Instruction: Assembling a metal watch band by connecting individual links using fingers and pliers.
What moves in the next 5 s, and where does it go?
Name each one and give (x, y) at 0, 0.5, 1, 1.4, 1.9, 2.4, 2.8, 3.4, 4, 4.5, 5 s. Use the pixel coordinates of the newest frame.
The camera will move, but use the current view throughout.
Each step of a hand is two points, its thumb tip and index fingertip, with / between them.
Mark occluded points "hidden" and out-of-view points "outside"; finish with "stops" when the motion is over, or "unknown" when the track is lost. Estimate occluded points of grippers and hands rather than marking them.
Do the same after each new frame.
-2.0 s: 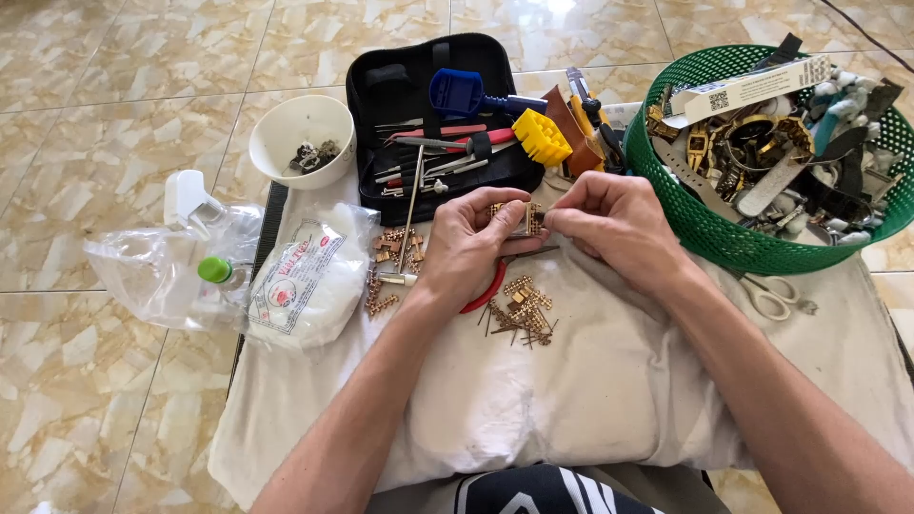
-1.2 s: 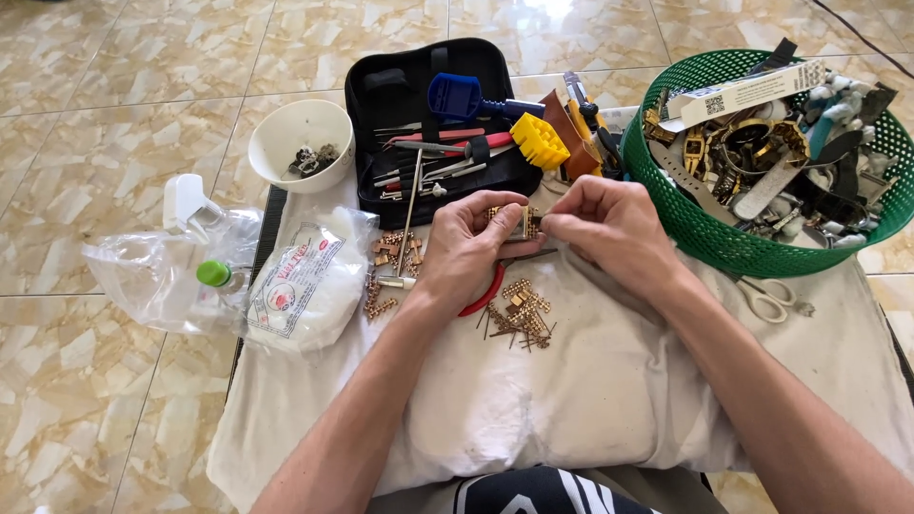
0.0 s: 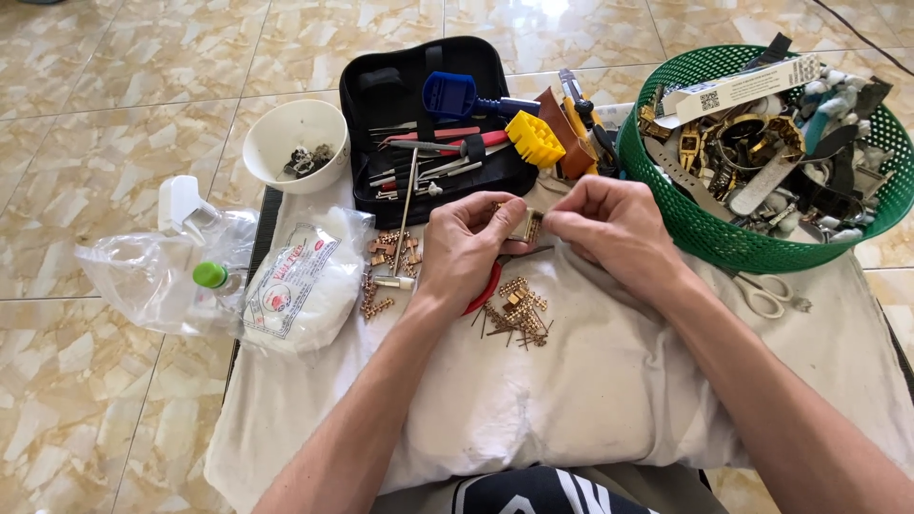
small dark strip of sandpaper: (538, 216) (538, 213) (538, 209) (538, 210) (539, 207) (544, 203) (548, 200) hidden hidden (538, 211) (535, 220)
left hand: (524, 198)/(525, 198) (523, 194)/(526, 196) (518, 200)/(522, 186) (516, 202)/(517, 189) (522, 203)/(521, 187) (520, 205)/(523, 193) (519, 212)/(518, 190) stops

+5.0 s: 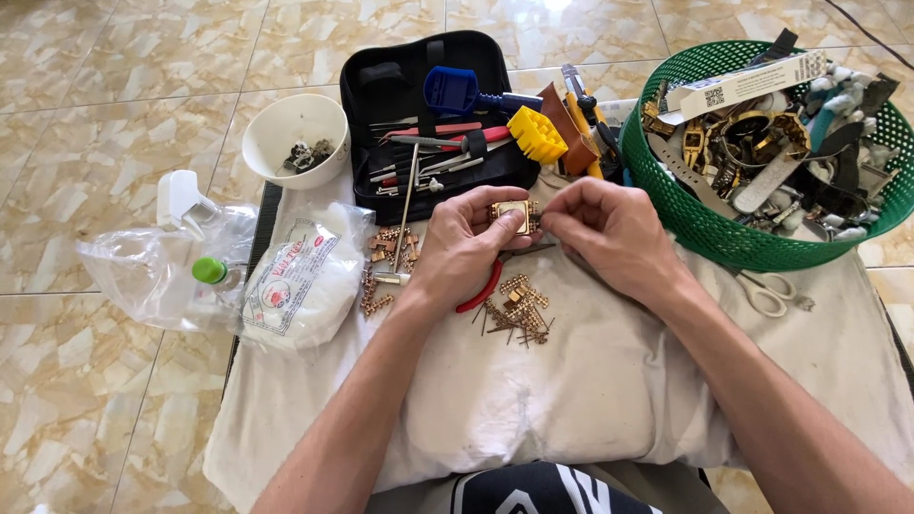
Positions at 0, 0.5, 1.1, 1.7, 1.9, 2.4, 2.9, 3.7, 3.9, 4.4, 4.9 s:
small dark strip of sandpaper: (537, 217) (535, 212) (538, 204) (537, 204) (532, 210) (530, 205) (533, 206) (528, 205) (529, 205) (535, 196) (533, 197)
left hand: (523, 212)/(531, 191) (522, 212)/(530, 189) (526, 210)/(534, 190) (522, 207)/(528, 187) (519, 207)/(524, 186) (521, 208)/(527, 187) (521, 208)/(527, 187) (514, 205)/(503, 191) stops
right hand: (546, 221)/(544, 212) (548, 216)/(545, 210) (550, 208)/(548, 199) (550, 210)/(547, 199) (547, 215)/(539, 209) (544, 212)/(539, 207) (542, 222)/(545, 212) (540, 217)/(543, 209) (539, 217)/(542, 209) (534, 205)/(543, 198) (534, 207)/(539, 196)

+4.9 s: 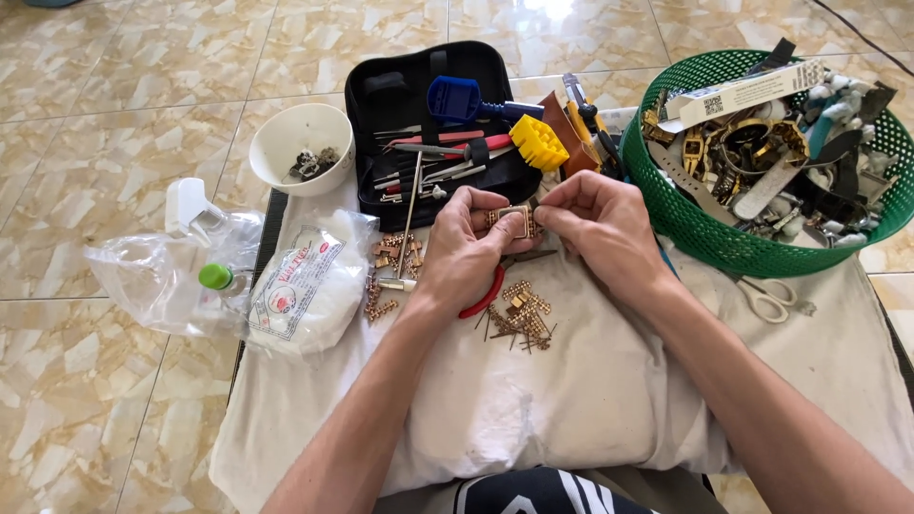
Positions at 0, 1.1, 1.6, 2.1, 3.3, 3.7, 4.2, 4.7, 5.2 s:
right hand: (535, 213)/(540, 203) (536, 223)/(530, 216) (540, 214)/(537, 205) (534, 215)/(531, 207) (533, 209)/(531, 200) (533, 233)/(528, 225) (527, 209)/(524, 203) (536, 234)/(529, 224) (540, 230)/(531, 192)

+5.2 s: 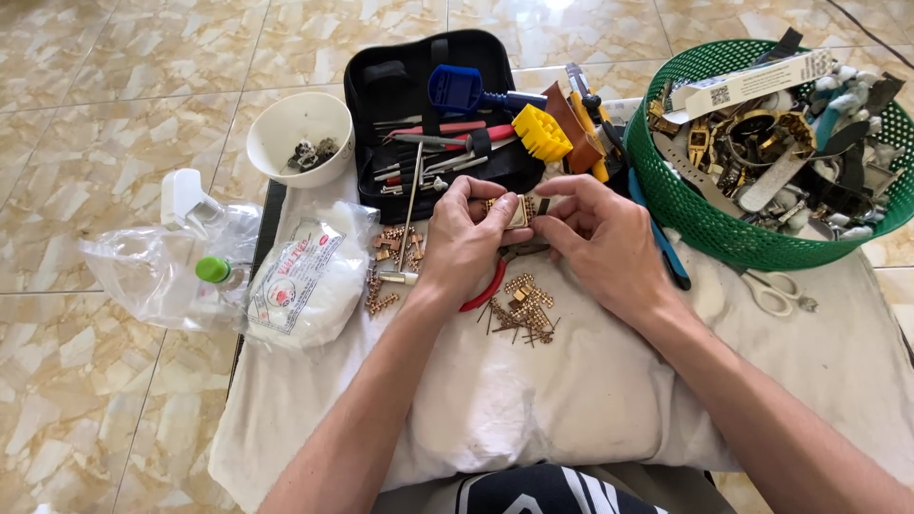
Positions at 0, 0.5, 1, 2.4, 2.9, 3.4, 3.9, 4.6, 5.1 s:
gold rectangular watch case with band links: (510, 210) (510, 210) (514, 212) (510, 216) (512, 211) (515, 213) (529, 207) (514, 194) (529, 201)
small dark strip of sandpaper: (543, 206) (538, 206) (539, 212) (532, 225) (554, 206) hidden hidden (552, 196) hidden
left hand: (512, 194)/(507, 190) (513, 195)/(507, 189) (527, 210)/(524, 187) (519, 199)/(523, 189) (553, 242)/(528, 189) (532, 239)/(538, 174) (552, 217)/(541, 187) (523, 187)/(526, 195) (532, 202)/(539, 171)
right hand: (544, 223)/(536, 184) (545, 223)/(536, 191) (539, 234)/(538, 190) (531, 242)/(533, 210) (551, 228)/(555, 186) (544, 198)/(537, 199) (554, 194)/(546, 200) (553, 209)/(550, 180) (550, 213)/(543, 193)

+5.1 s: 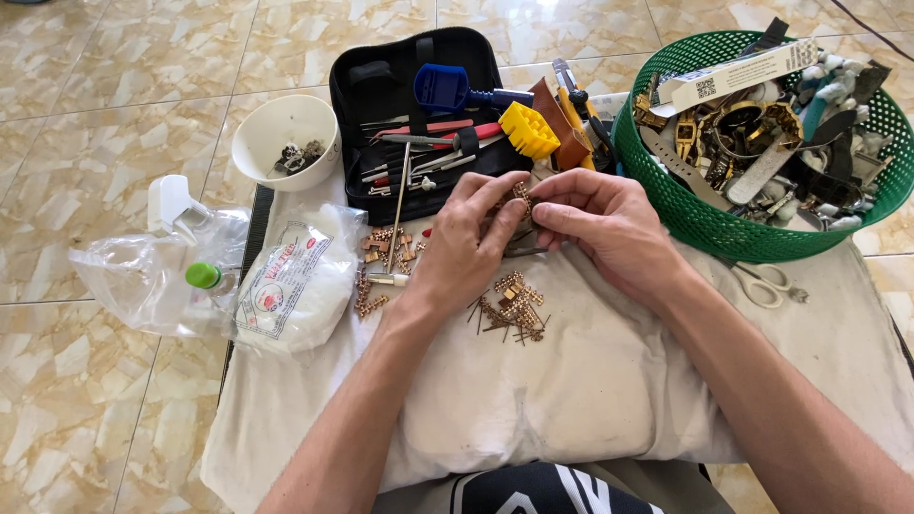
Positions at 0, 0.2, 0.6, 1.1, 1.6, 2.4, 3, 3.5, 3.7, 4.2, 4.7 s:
left hand: (518, 201)/(525, 169) (518, 205)/(517, 163) (533, 236)/(523, 199) (527, 233)/(522, 199) (530, 234)/(527, 191) (519, 242)/(523, 191) (522, 235)/(530, 179) stops
right hand: (537, 211)/(530, 191) (536, 211)/(532, 191) (538, 213)/(533, 196) (550, 198)/(540, 180) (545, 202)/(540, 189) (532, 216)/(525, 212) (532, 203)/(530, 208) (533, 204)/(532, 210) (532, 205)/(531, 214) (536, 199)/(533, 205) (530, 211)/(532, 217)

